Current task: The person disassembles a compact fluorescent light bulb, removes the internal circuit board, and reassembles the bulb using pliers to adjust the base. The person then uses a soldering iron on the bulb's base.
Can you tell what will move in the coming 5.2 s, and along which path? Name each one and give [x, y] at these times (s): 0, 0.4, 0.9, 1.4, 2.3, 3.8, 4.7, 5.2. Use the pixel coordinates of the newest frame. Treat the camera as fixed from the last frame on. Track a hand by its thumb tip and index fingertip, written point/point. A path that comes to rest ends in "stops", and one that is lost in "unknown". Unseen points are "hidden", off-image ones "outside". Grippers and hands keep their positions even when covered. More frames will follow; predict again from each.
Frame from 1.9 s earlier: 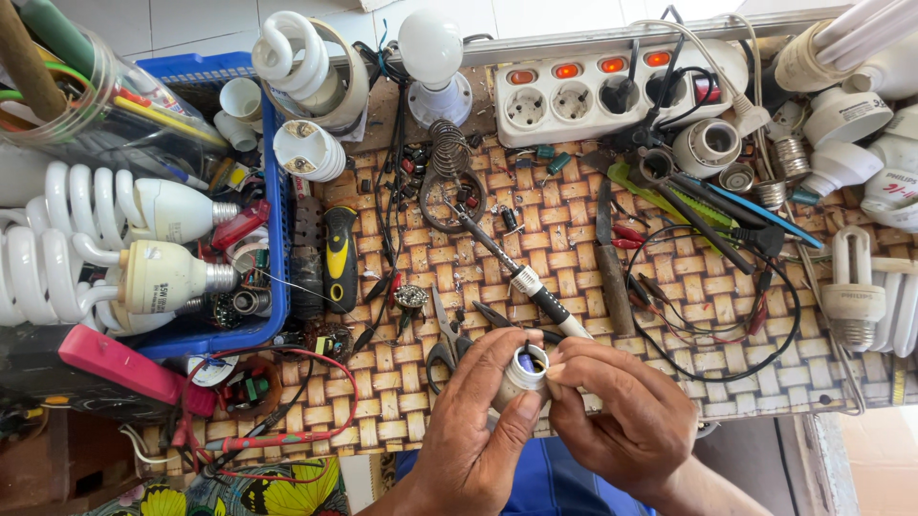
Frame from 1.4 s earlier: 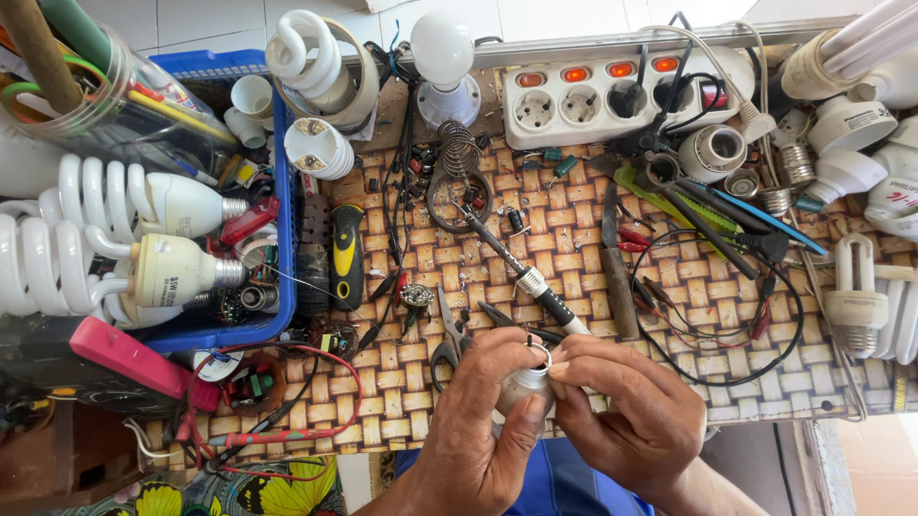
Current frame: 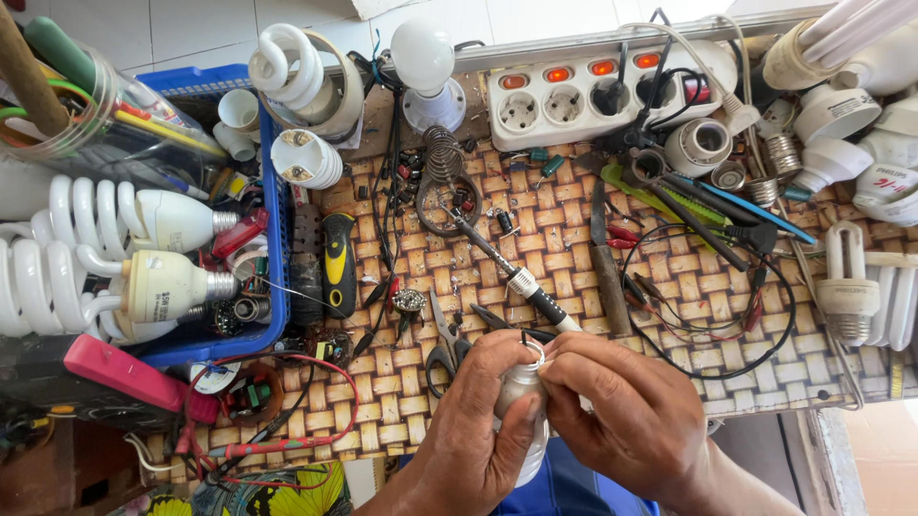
white spiral fluorescent bulb: [524, 416] [515, 422] [498, 434] [510, 441] [431, 430] [460, 416] [462, 412] [443, 411]
small black needle-nose pliers: [499, 322] [499, 322] [499, 322] [499, 322] [506, 338] [540, 377] [534, 369] [524, 335]
left hand: [527, 402]/[531, 354] [497, 386]/[524, 359] [501, 395]/[506, 377] [533, 426]/[531, 411] [436, 371]/[437, 366] [483, 400]/[476, 380] [483, 406]/[480, 379] [468, 394]/[465, 378]
right hand: [548, 380]/[551, 369] [545, 422]/[528, 382] [566, 386]/[543, 375] [538, 362]/[533, 373] [517, 359]/[533, 360] [531, 389]/[529, 393] [527, 378]/[556, 389] [521, 356]/[541, 361]

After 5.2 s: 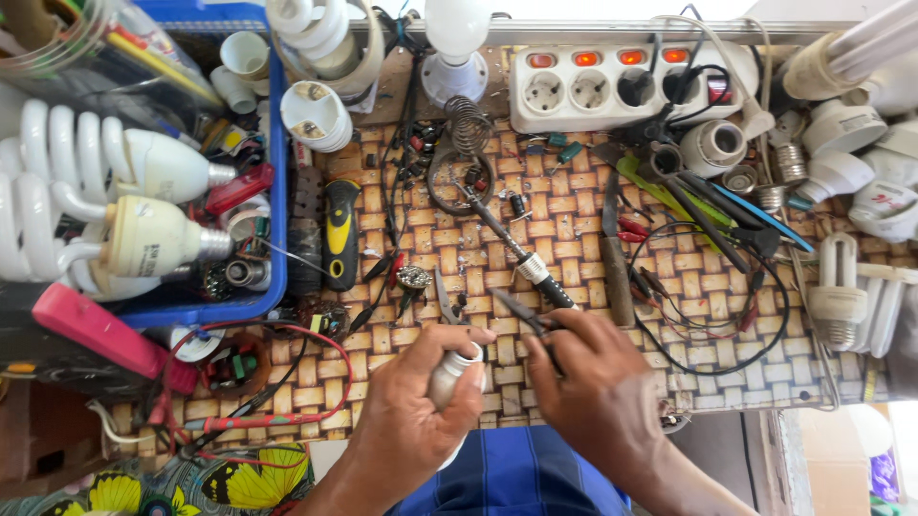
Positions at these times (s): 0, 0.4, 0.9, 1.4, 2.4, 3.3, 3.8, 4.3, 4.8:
white spiral fluorescent bulb: [453, 390] [467, 386] [525, 334] [627, 307] [667, 279] [521, 298] [519, 305] [525, 327] [519, 324]
small black needle-nose pliers: [531, 320] [541, 346] stops
silver metal screw cap: [740, 181] [740, 181] [740, 181] [740, 181] hidden [590, 149] [590, 159] [584, 166] [574, 179]
left hand: [481, 374]/[478, 358] [467, 348]/[464, 337] [523, 305]/[511, 288] [650, 281]/[647, 256] [724, 215]/[715, 221] [559, 235]/[571, 240] [547, 242]/[576, 232] [560, 270]/[572, 282] [545, 252]/[564, 281]
right hand: [529, 340]/[548, 347] [501, 411]/[495, 347] [516, 393]/[533, 302] [608, 362]/[624, 291] [758, 167]/[763, 170] [615, 150]/[591, 120] [611, 173]/[566, 138] [608, 177]/[560, 148] [597, 173]/[555, 169]

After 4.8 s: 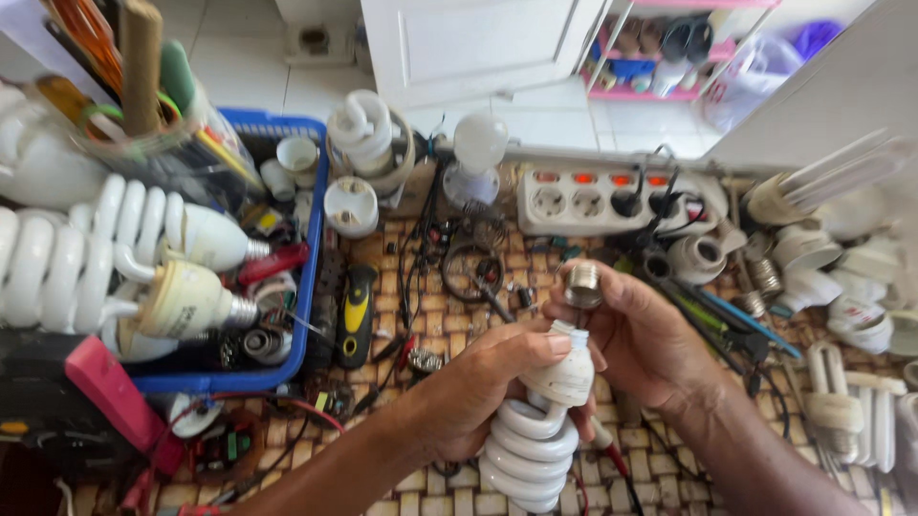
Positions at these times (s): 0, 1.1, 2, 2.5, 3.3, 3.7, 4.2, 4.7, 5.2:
white spiral fluorescent bulb: [542, 416] [527, 396] [521, 390] [527, 389] [530, 401] [543, 389] [549, 383] [551, 346] [524, 339]
silver metal screw cap: [582, 282] [562, 299] [555, 299] [553, 301] [568, 323] [575, 342] [576, 352] [579, 319] [562, 308]
left hand: [567, 346]/[584, 375] [548, 326]/[564, 374] [542, 323]/[556, 366] [541, 320]/[554, 362] [562, 352]/[593, 337] [599, 420]/[584, 388] [594, 421]/[603, 361] [595, 387]/[581, 312] [587, 385]/[572, 348]
right hand: [606, 278]/[566, 272] [590, 306]/[554, 287] [581, 304]/[547, 286] [576, 311]/[548, 287] [585, 347]/[564, 306] [590, 368]/[556, 321] [588, 377]/[551, 336] [588, 346]/[563, 287] [569, 332]/[538, 267]

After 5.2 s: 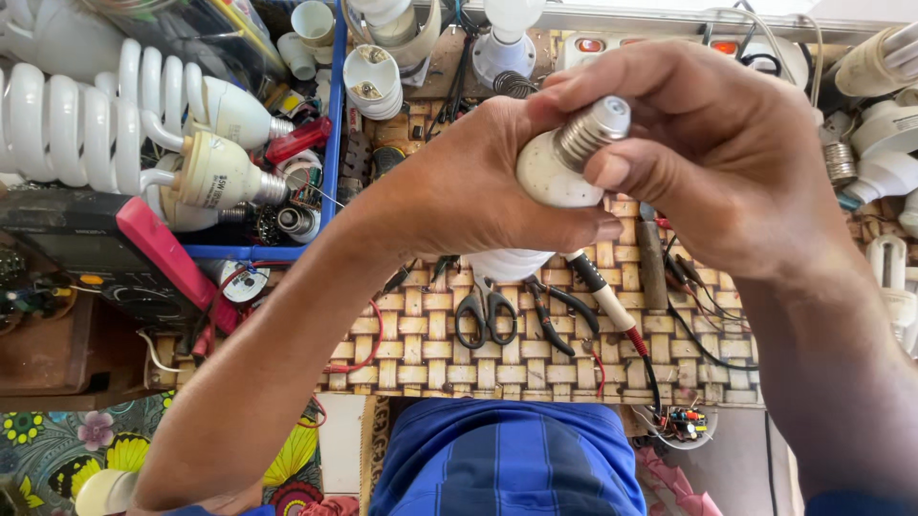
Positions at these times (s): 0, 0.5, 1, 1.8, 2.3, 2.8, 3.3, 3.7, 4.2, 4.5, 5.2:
white spiral fluorescent bulb: [549, 183] [530, 159] [547, 162] [387, 167] [376, 151] [510, 218] [628, 224] [615, 233] [592, 235] [587, 257] [573, 289]
silver metal screw cap: [592, 130] [557, 118] [579, 117] [401, 119] [392, 100] [543, 156] [663, 181] [656, 168] [630, 170] [631, 191] [645, 222]
dark metal ring-jaw crimping tool: [740, 183] [740, 183] [740, 183] [740, 183] [740, 183] [740, 183] [731, 174] [723, 167] [855, 152] outside [727, 184]
left hand: [614, 233]/[601, 196] [595, 193]/[575, 139] [601, 181]/[554, 150] [454, 184]/[414, 151] [434, 154]/[390, 107] [551, 237]/[552, 196] [704, 259]/[678, 198] [696, 248]/[658, 203] [664, 252]/[631, 204] [657, 267]/[636, 228] [654, 302]/[649, 250]
right hand: [599, 163]/[570, 99] [584, 124]/[542, 57] [565, 121]/[558, 91] [394, 141]/[387, 88] [387, 122]/[413, 103] [524, 183]/[508, 128] [723, 190]/[700, 143] [732, 206]/[747, 192] [849, 201]/[854, 193] outside [704, 237]/[700, 201]

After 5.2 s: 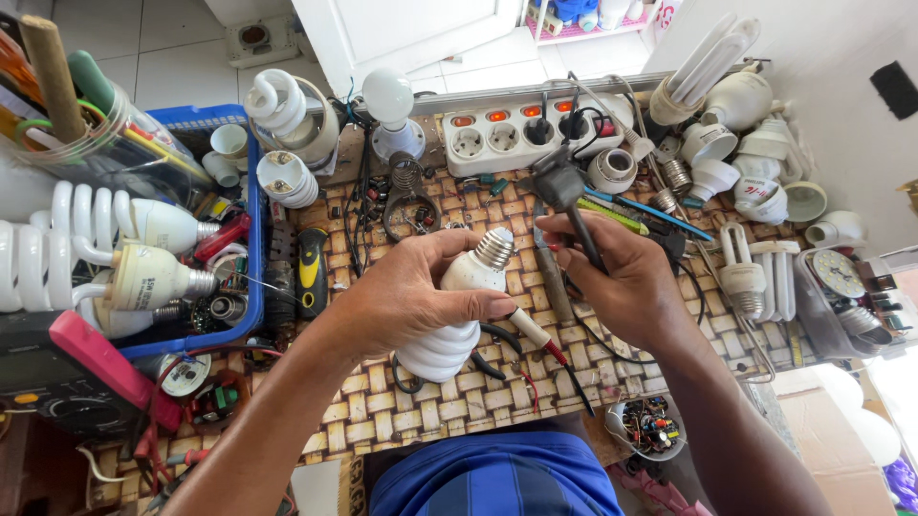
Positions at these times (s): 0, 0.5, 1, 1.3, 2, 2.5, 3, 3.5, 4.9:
white spiral fluorescent bulb: [453, 312] [452, 322] [443, 331] [443, 328] [459, 311] [469, 275] [470, 282] [464, 301] [439, 298]
silver metal screw cap: [495, 248] [494, 253] [492, 250] [492, 248] [489, 249] [489, 238] [505, 232] [513, 237] [465, 252]
dark metal ring-jaw crimping tool: [571, 208] [535, 249] [523, 260] [521, 259] [508, 260] [510, 249] [522, 246] [526, 252] [479, 264]
left hand: [511, 307]/[511, 269] [509, 305]/[507, 273] [492, 279]/[501, 292] [492, 291]/[499, 293] [509, 311]/[502, 285] [503, 283]/[483, 262] [527, 288]/[501, 238] [536, 307]/[532, 267] [480, 318]/[476, 280]
right hand: [556, 252]/[543, 224] [552, 270]/[518, 241] [548, 275]/[508, 254] [541, 274]/[519, 267] [532, 266]/[515, 239] [536, 260]/[519, 229] [533, 254]/[519, 221] [531, 258]/[514, 215] [505, 268]/[501, 251]

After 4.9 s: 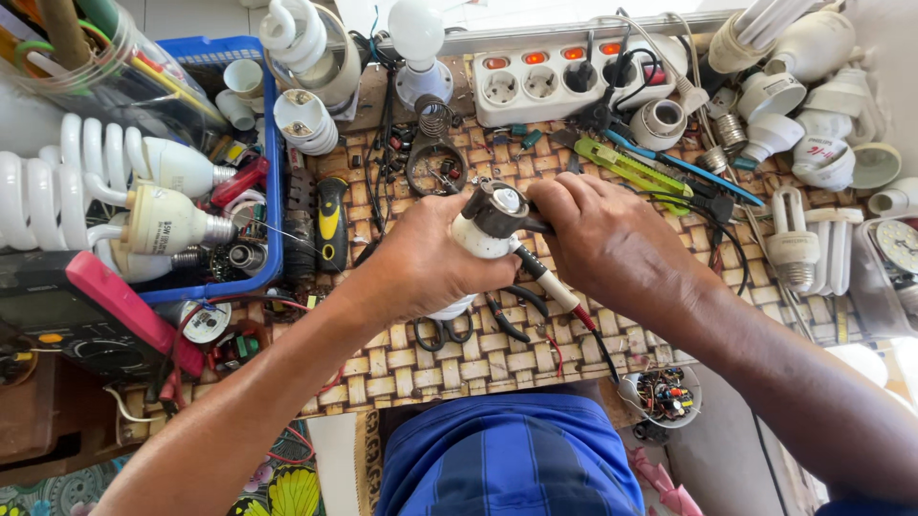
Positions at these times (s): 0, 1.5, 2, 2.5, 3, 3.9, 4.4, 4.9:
white spiral fluorescent bulb: [473, 251] [414, 241] [412, 262] [428, 249] [476, 216] [480, 230] [457, 225] [408, 235]
silver metal screw cap: [503, 202] [423, 184] [427, 198] [450, 185] [532, 152] [518, 169] [478, 165] [417, 179]
dark metal ring-jaw crimping tool: [516, 216] [433, 199] [434, 212] [459, 201] [553, 159] [635, 141] [598, 174] [604, 194]
left hand: [517, 274]/[513, 234] [457, 247]/[452, 223] [461, 266]/[462, 241] [490, 253]/[474, 221] [561, 219]/[559, 181] [562, 228]/[533, 213] [521, 212]/[499, 207] [460, 222]/[445, 203]
right hand: [544, 222]/[542, 203] [477, 195]/[475, 183] [477, 203]/[473, 189] [475, 197]/[480, 167] [574, 163]/[554, 119] [633, 176]/[622, 156] [599, 197]/[621, 163] [503, 296]/[518, 291]

